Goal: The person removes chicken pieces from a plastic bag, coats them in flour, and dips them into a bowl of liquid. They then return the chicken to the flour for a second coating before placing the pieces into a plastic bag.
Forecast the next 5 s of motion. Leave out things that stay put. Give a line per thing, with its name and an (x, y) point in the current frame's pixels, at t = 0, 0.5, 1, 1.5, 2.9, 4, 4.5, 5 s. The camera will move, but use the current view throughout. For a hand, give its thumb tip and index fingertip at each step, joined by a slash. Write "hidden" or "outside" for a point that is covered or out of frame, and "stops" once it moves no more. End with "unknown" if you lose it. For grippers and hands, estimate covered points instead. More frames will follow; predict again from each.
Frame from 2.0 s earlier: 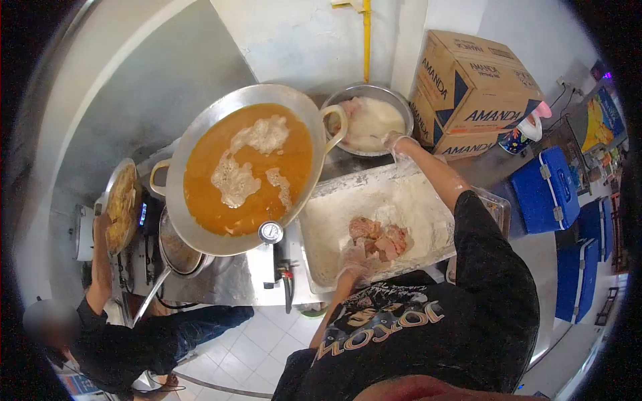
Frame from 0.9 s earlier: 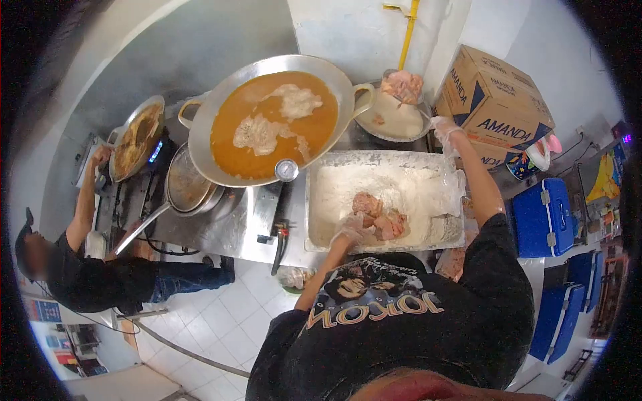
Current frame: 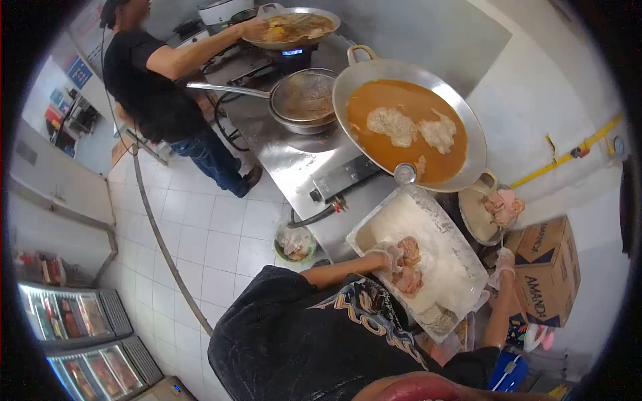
metal mesh skimmer: (501, 212) (491, 209) (476, 234) (495, 233) (480, 198) (475, 202) (477, 206) (459, 232)
large scoop of raw chicken pieces: (504, 207) (492, 204) (472, 234) (416, 268) (413, 263) stops
small scoop of raw chicken pieces: hidden hidden hidden hidden hidden (472, 200) (473, 204) (451, 232)
raw chicken piece: (408, 249) (408, 249) (411, 248) (372, 237) stops
left hand: (398, 269)/(396, 256) (397, 268)/(397, 257) (415, 257)/(408, 242) (421, 264)/(425, 241) (416, 265)/(425, 241) (412, 263)/(418, 237) (410, 264)/(415, 238) (421, 254)/(421, 225)
right hand: (498, 264)/(496, 262) (490, 248)/(488, 250) (476, 305)/(481, 298) (478, 299)/(485, 289) (478, 235)/(478, 235) (483, 242)/(479, 244) (473, 252)/(471, 253) (465, 300)/(473, 288)

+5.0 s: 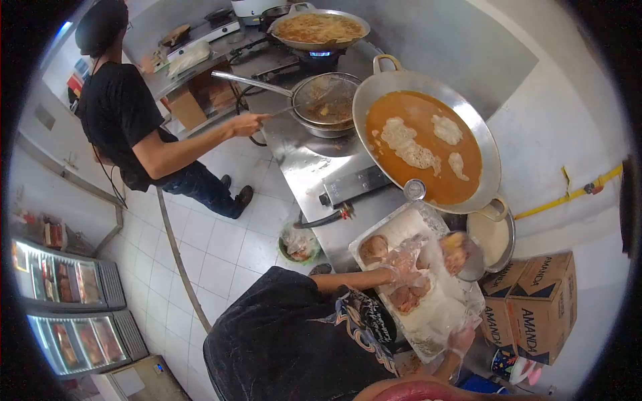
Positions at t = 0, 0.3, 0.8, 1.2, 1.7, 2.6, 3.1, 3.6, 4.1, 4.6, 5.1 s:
metal mesh skimmer: (462, 256) (494, 245) (484, 225) (483, 249) stops
small scoop of raw chicken pieces: (454, 254) (409, 266) (410, 257) (410, 257) (410, 257) (410, 257) (410, 257) hidden hidden hidden hidden
clear plastic flour bag: (429, 341) (429, 341) (429, 341) (429, 341) (454, 305) (437, 285) (460, 287) (456, 276) (469, 278) (474, 273) (484, 290)
left hand: (421, 273)/(425, 244) (419, 278)/(421, 254) (414, 279)/(426, 255) (431, 267)/(436, 251) (436, 300)/(428, 296) (439, 290)/(451, 285) (458, 290)/(476, 285) (454, 270)/(470, 262) (470, 266)/(485, 258) (478, 261)/(491, 259) (493, 284)/(510, 277)
right hand: (457, 324)/(468, 313) (472, 303)/(480, 294) (495, 280)/(500, 279) (458, 332)/(465, 331) (467, 318)/(476, 309) (443, 289)/(448, 280) (475, 275)/(484, 267) (472, 269)/(484, 263) (506, 267)/(500, 264) (477, 281)/(482, 270) (481, 296)/(489, 290)

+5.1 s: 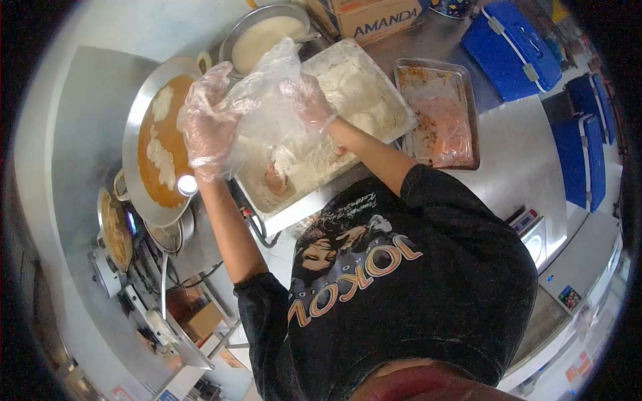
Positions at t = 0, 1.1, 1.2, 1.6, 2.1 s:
clear plastic flour bag: (264, 100) (244, 86) (250, 96) (244, 113) (241, 220)
pink-stained plastic chicken bag: (443, 128) (443, 128) (455, 109) (462, 110) (261, 249)
left hand: (238, 105)/(225, 81) (240, 119)/(231, 114) (248, 124)/(236, 116) (262, 143)/(248, 137) (265, 232)/(266, 218)
right hand: (283, 92)/(277, 78) (398, 63)/(415, 41) (434, 93)/(454, 74) (464, 109)/(473, 97) (284, 214)/(274, 193)

